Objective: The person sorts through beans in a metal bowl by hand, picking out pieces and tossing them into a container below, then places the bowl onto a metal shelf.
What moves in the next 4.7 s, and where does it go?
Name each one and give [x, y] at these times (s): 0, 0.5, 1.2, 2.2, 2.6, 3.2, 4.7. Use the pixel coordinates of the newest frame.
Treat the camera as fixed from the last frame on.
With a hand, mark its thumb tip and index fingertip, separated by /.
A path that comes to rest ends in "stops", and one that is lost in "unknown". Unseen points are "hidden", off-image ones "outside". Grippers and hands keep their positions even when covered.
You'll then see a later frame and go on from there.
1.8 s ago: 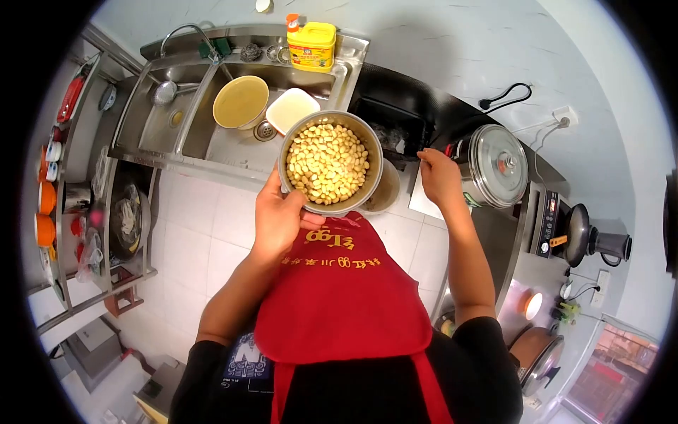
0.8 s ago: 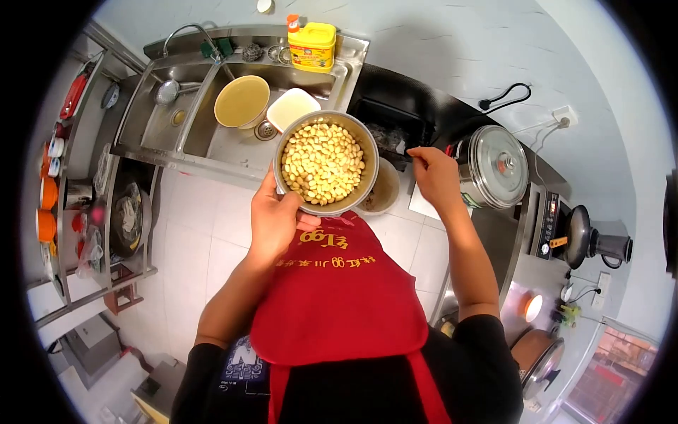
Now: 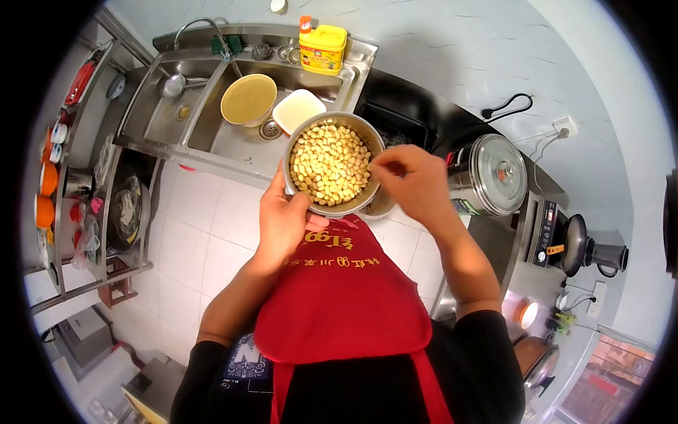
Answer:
right hand: [376, 168]/[379, 161] [434, 170]/[434, 165] [347, 190]/[354, 189] [422, 165]/[421, 159] [430, 159]/[429, 156] [366, 188]/[377, 184] [428, 164]/[436, 170]

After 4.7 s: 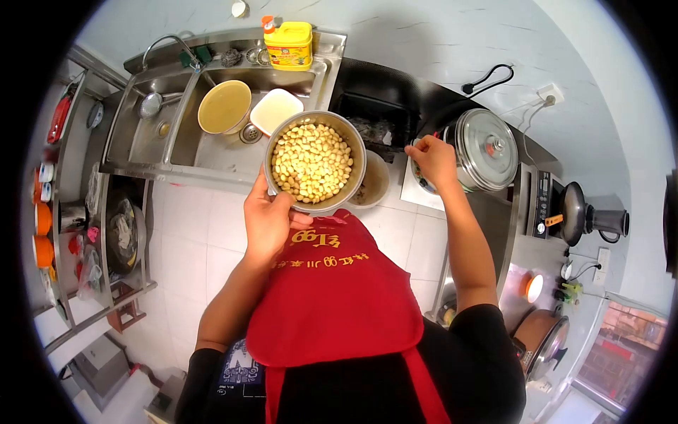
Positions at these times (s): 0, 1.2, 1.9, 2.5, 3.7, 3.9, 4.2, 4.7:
metal bowl of yellow beans: [315, 162] [295, 157] [298, 160] [300, 163] [302, 158] [300, 157] [297, 158] [306, 161]
left hand: [287, 194]/[277, 160] [267, 195]/[260, 163] [271, 201]/[254, 158] [272, 202]/[261, 162] [275, 196]/[261, 154] [271, 196]/[261, 159] [273, 193]/[263, 162] [278, 199]/[262, 159]
right hand: [410, 147]/[418, 152] [338, 170]/[340, 140] [265, 163]/[263, 153] [259, 165]/[261, 153] [328, 127]/[325, 122] [369, 116]/[369, 116] [403, 143]/[403, 139] [324, 145]/[317, 132]

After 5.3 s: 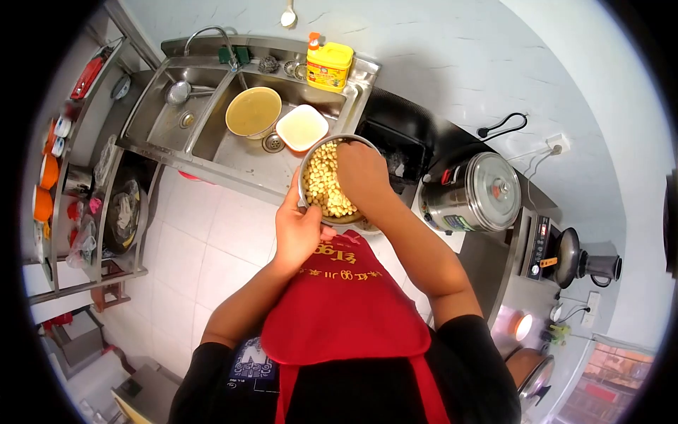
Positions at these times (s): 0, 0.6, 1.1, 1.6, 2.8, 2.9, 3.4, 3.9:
metal bowl of yellow beans: [343, 179] [345, 180] [346, 178] [347, 178] [324, 183] [322, 183] [318, 181] [316, 176]
left hand: [314, 206]/[302, 172] [317, 206]/[309, 172] [317, 207]/[309, 174] [316, 207]/[307, 172] [297, 209]/[292, 182] [293, 211]/[283, 179] stops
right hand: [345, 164]/[345, 163] [377, 163]/[373, 154] [425, 181]/[426, 179] [428, 185]/[429, 183] [359, 199]/[354, 187] [358, 200]/[352, 183] [353, 196]/[347, 179] [351, 190]/[348, 165]

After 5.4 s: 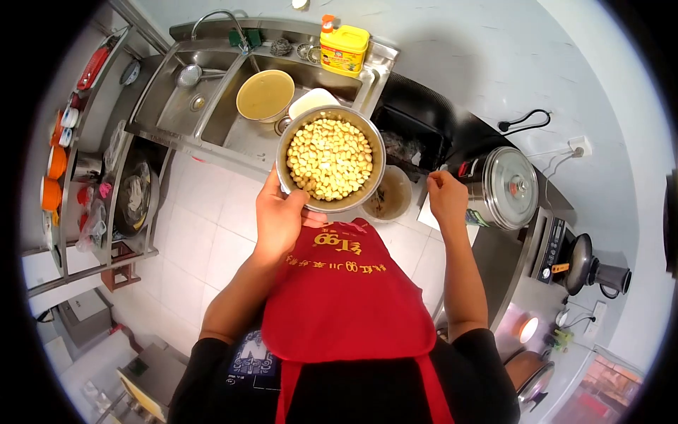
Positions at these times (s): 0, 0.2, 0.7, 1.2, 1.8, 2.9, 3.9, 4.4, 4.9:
metal bowl of yellow beans: [331, 159] [335, 160] [334, 167] [331, 174] [328, 166] [336, 163] [341, 169] [338, 171] [334, 169]
left hand: [302, 194]/[289, 160] [306, 195]/[301, 168] [308, 202]/[302, 175] [303, 208]/[295, 176] [301, 205]/[286, 166] [308, 200]/[301, 168] [311, 206]/[305, 173] [309, 200]/[306, 171] [306, 208]/[295, 171]
right hand: [431, 178]/[433, 178] [425, 177]/[431, 182] [372, 183]/[373, 160] [368, 192]/[370, 167] [337, 179]/[346, 177] [431, 179]/[432, 176] [379, 188]/[379, 163] [370, 192]/[369, 168] [382, 169]/[391, 143]

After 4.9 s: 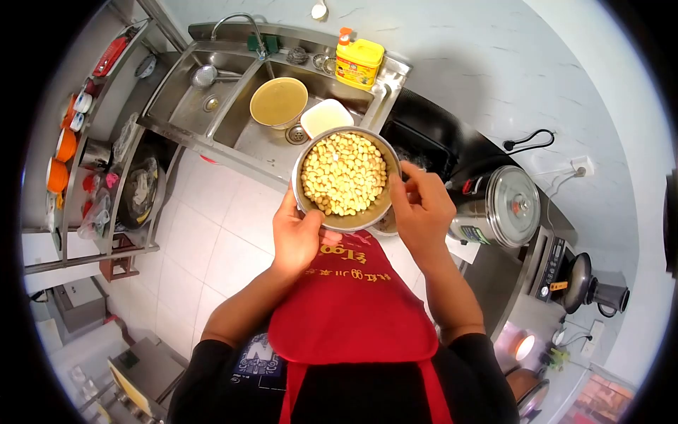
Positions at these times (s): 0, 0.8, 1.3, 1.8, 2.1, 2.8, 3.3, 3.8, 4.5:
left hand: [317, 214]/[309, 178] [321, 212]/[305, 169] [318, 210]/[311, 172] [322, 213]/[314, 172] [321, 213]/[314, 174] [325, 214]/[320, 179] [323, 216]/[312, 176] [326, 212]/[322, 183] [320, 199]/[316, 175]
right hand: [393, 181]/[403, 157] [368, 167]/[374, 169] [362, 163]/[366, 157] [364, 167]/[364, 165] [372, 166]/[376, 161] [438, 200]/[433, 196] [429, 199]/[432, 193] [383, 207]/[388, 177] [380, 195]/[383, 165]

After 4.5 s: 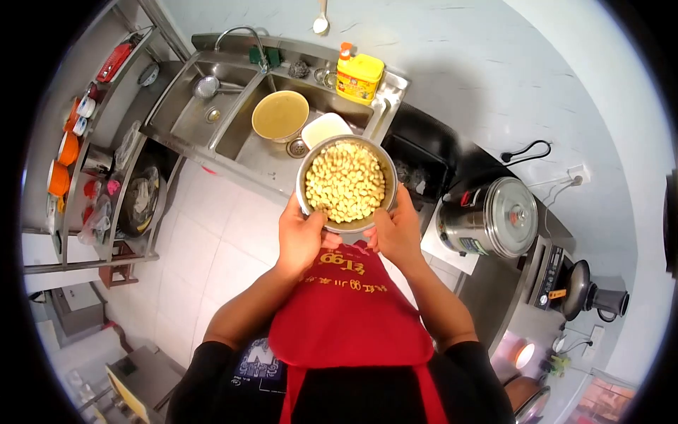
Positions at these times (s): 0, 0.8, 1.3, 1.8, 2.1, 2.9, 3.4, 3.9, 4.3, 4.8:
metal bowl of yellow beans: [346, 183] [347, 190] [349, 194] [351, 195] [354, 193] [362, 197] stops
left hand: [322, 214]/[318, 190] [318, 223]/[315, 194] [317, 225]/[306, 188] [321, 227]/[312, 187] [325, 223]/[320, 192] [332, 226]/[319, 184] [331, 225]/[321, 184] stops
right hand: [379, 209]/[383, 180] [380, 218]/[389, 188] [384, 191]/[380, 179] [381, 191]/[382, 187] [431, 199]/[435, 194] [383, 199]/[380, 196] [380, 199]/[379, 198] [432, 197]/[428, 194] [442, 209]/[442, 205] [399, 211]/[395, 199]

